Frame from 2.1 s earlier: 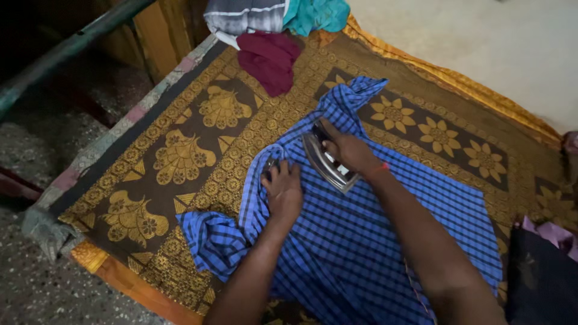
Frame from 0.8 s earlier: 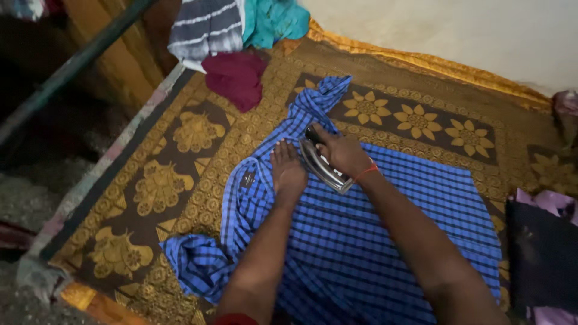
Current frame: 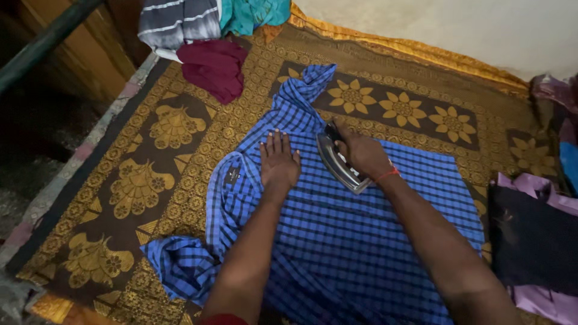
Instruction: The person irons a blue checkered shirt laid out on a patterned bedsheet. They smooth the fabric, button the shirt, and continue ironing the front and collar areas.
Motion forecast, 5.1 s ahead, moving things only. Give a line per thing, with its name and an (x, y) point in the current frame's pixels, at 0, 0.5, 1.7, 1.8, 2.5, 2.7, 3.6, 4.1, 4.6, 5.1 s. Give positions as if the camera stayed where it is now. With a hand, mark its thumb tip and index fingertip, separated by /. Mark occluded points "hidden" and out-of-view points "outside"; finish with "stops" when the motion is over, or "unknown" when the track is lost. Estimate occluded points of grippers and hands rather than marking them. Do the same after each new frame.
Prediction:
metal clothes iron with black handle: (341, 162) (343, 155) (351, 149) (356, 153) (383, 170) (380, 160) (409, 180) (402, 157) (427, 180) (427, 180)
left hand: (296, 152)/(284, 132) (298, 151)/(285, 132) (327, 161)/(316, 138) (328, 161)/(317, 139) (344, 160)/(336, 136) (350, 162)/(344, 140) (352, 163)/(345, 141) (350, 163)/(344, 141) (402, 198)/(404, 172) outside
right hand: (339, 145)/(339, 118) (338, 136)/(337, 110) (347, 131)/(350, 106) (349, 134)/(352, 109) (380, 151)/(385, 126) (379, 144)/(385, 118) (412, 163)/(415, 138) (402, 137)/(407, 112) (428, 163)/(433, 138) (428, 162)/(434, 137)

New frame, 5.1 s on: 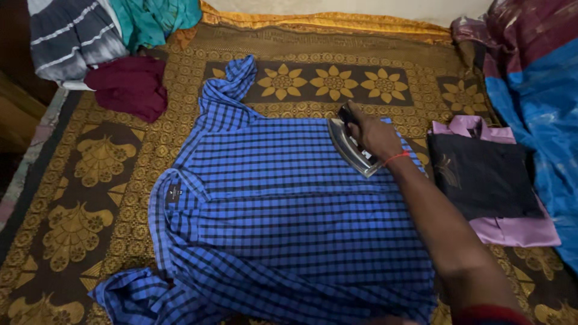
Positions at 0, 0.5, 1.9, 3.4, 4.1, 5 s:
metal clothes iron with black handle: (354, 144) (353, 137) (392, 145) (407, 157) (419, 192) (435, 248)
left hand: outside/(457, 274) (415, 280)/(409, 194) (311, 152)/(293, 130) (312, 153)/(294, 131) stops
right hand: (351, 126)/(351, 100) (349, 116)/(350, 88) (389, 124)/(394, 100) (404, 134)/(417, 113) (413, 168)/(427, 143) (430, 219)/(439, 190)

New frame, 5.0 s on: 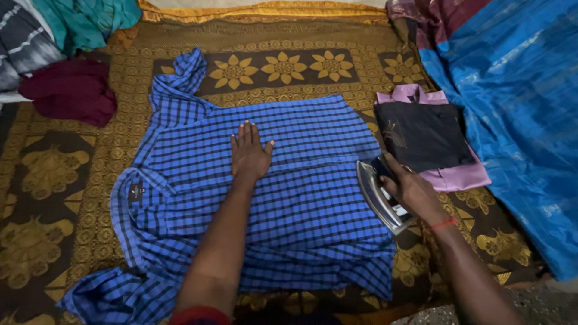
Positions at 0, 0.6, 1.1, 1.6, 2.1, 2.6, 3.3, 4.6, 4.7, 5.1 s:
metal clothes iron with black handle: (383, 196) (431, 230) (442, 220) stops
left hand: (272, 141)/(252, 124) (271, 142)/(251, 124) (246, 186)/(239, 162) (164, 254)/(172, 234) (161, 274)/(168, 240) (119, 273)/(145, 253) (126, 267)/(139, 246) (211, 276)/(200, 237) (213, 291)/(209, 252) (197, 296)/(206, 268)
right hand: (382, 178)/(386, 151) (432, 221)/(431, 191) (411, 239)/(407, 216) (382, 279)/(370, 255) (384, 232)/(383, 228) (371, 199)/(376, 195) (371, 208)/(369, 205) (362, 192)/(374, 152) (368, 193)/(376, 153) (376, 199)/(385, 165)

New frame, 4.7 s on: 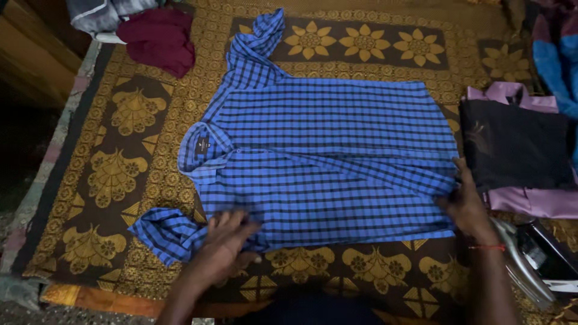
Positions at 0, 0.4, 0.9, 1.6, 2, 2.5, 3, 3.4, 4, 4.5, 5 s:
blue checkered shirt: (318, 161) (320, 159) (321, 159) (321, 159) (313, 162) (309, 164) (308, 168) (306, 166) (314, 166) stops
left hand: (260, 257)/(262, 221) (242, 257)/(254, 234) (250, 262)/(255, 240) (269, 258)/(286, 241) (220, 179)/(226, 163) (215, 157)/(227, 143) (216, 152)/(218, 151) (214, 145)/(215, 142) (225, 156)/(225, 156) (228, 154)/(227, 158) (226, 149)/(227, 150)
right hand: (434, 199)/(455, 158) (442, 207)/(462, 173) (439, 217)/(465, 186) (449, 154)/(449, 152) (428, 153)/(433, 141) (376, 148)/(373, 133) (236, 159)/(230, 147) (228, 149)/(229, 145) (233, 139)/(230, 136) (233, 143)/(232, 141) (232, 148)/(229, 146)

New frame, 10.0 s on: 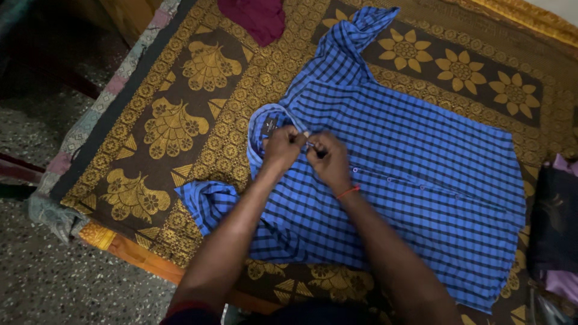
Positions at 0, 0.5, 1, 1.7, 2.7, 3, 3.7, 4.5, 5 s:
left hand: (306, 134)/(302, 142) (305, 139)/(300, 143) (305, 140)/(298, 123) (305, 141)/(290, 123) (306, 153)/(296, 122) (338, 259)/(346, 219) (295, 257)/(322, 253) (295, 151)/(295, 122) (335, 212)/(324, 174)
right hand: (311, 149)/(310, 143) (309, 147)/(315, 148) (309, 147)/(314, 147) (308, 143)/(309, 143) (403, 182)/(412, 170) (494, 209)/(519, 200) (526, 225)/(532, 230) (518, 220)/(527, 224) (493, 277)/(529, 262)

